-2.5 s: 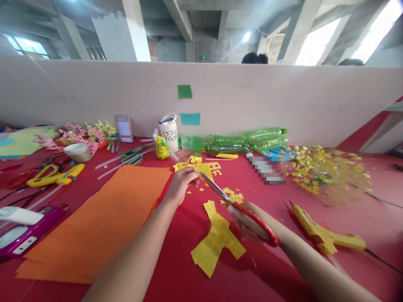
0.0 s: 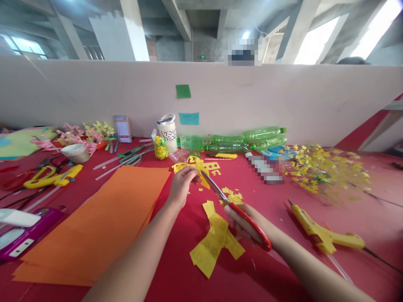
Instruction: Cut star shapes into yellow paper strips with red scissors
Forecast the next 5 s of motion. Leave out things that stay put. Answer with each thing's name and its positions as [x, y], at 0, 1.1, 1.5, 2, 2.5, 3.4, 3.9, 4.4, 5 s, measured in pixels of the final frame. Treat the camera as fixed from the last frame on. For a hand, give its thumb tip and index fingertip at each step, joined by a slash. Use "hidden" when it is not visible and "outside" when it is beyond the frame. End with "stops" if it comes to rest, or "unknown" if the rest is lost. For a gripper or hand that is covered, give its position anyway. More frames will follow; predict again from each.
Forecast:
left hand: [197, 171]/[197, 175] [198, 171]/[199, 177] [198, 172]/[198, 178] [198, 173]/[198, 178] [196, 172]/[197, 177] [199, 174]/[199, 181] [202, 174]/[203, 182] [202, 174]/[203, 181] [200, 171]/[201, 173]

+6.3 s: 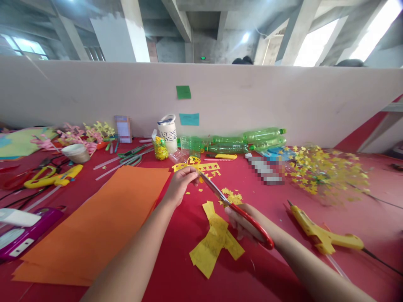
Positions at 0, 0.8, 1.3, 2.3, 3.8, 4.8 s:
red-handled scissors: [232, 206] [232, 206] [232, 205] [232, 206] [246, 195] [254, 188]
yellow paper strip with star cutouts: [199, 174] [198, 175] [202, 173] [203, 177] [227, 206] [230, 192]
left hand: [198, 173]/[198, 178] [197, 174]/[196, 179] [197, 172]/[197, 180] [202, 173]/[202, 178] [231, 201]/[232, 206] [230, 199]/[229, 202]
right hand: [222, 212]/[235, 228] [223, 214]/[240, 227] [223, 209]/[236, 227] [225, 205]/[232, 227] [235, 201]/[236, 205] [238, 194]/[243, 202]

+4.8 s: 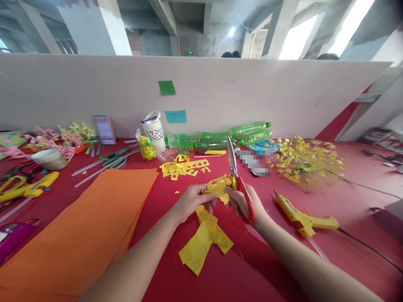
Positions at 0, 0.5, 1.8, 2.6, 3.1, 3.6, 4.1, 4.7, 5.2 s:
red-handled scissors: [240, 182] [223, 200] stops
yellow paper strip with star cutouts: [218, 188] [181, 162] [185, 164] [184, 166] [184, 165] [184, 168] [187, 171] stops
left hand: [217, 195]/[217, 198] [186, 169]/[184, 176] [189, 172]/[187, 175] [186, 171]/[182, 180] [185, 172]/[181, 180] [185, 170]/[185, 178] [190, 172]/[188, 179] [192, 172]/[193, 175] [190, 172]/[192, 175]
right hand: [225, 189]/[230, 196] [213, 207]/[231, 210] [211, 200]/[220, 217] [209, 206]/[225, 218] [211, 207]/[226, 218] [211, 207]/[224, 219] [213, 202]/[222, 219] stops

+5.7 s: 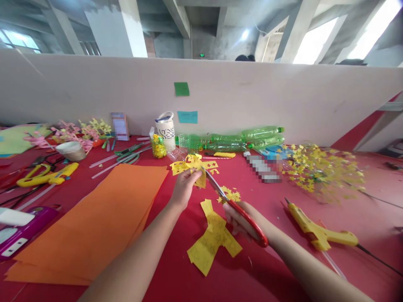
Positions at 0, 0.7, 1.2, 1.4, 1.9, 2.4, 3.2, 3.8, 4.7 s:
yellow paper strip with star cutouts: [198, 171] [199, 171] [197, 168] [199, 165] [198, 163] [193, 163] stops
left hand: [201, 171]/[202, 176] [203, 171]/[205, 175] [200, 170]/[199, 172] [191, 163]/[195, 168] [204, 170]/[209, 183] [196, 167]/[200, 175] [198, 169]/[201, 178] [197, 170]/[197, 181] [195, 170]/[197, 182]

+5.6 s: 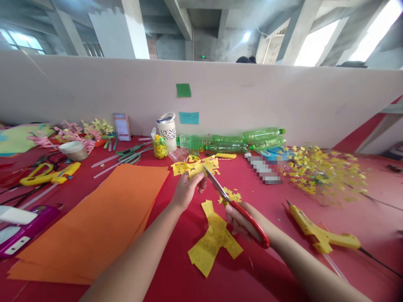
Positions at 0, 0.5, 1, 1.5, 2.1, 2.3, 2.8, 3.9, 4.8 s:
left hand: [203, 172]/[205, 182] [204, 173]/[204, 183] [200, 170]/[201, 179] [199, 169]/[200, 173] [199, 170]/[199, 175] [199, 170]/[199, 175] [198, 170]/[198, 176] [202, 174]/[202, 183] [196, 168]/[197, 175]

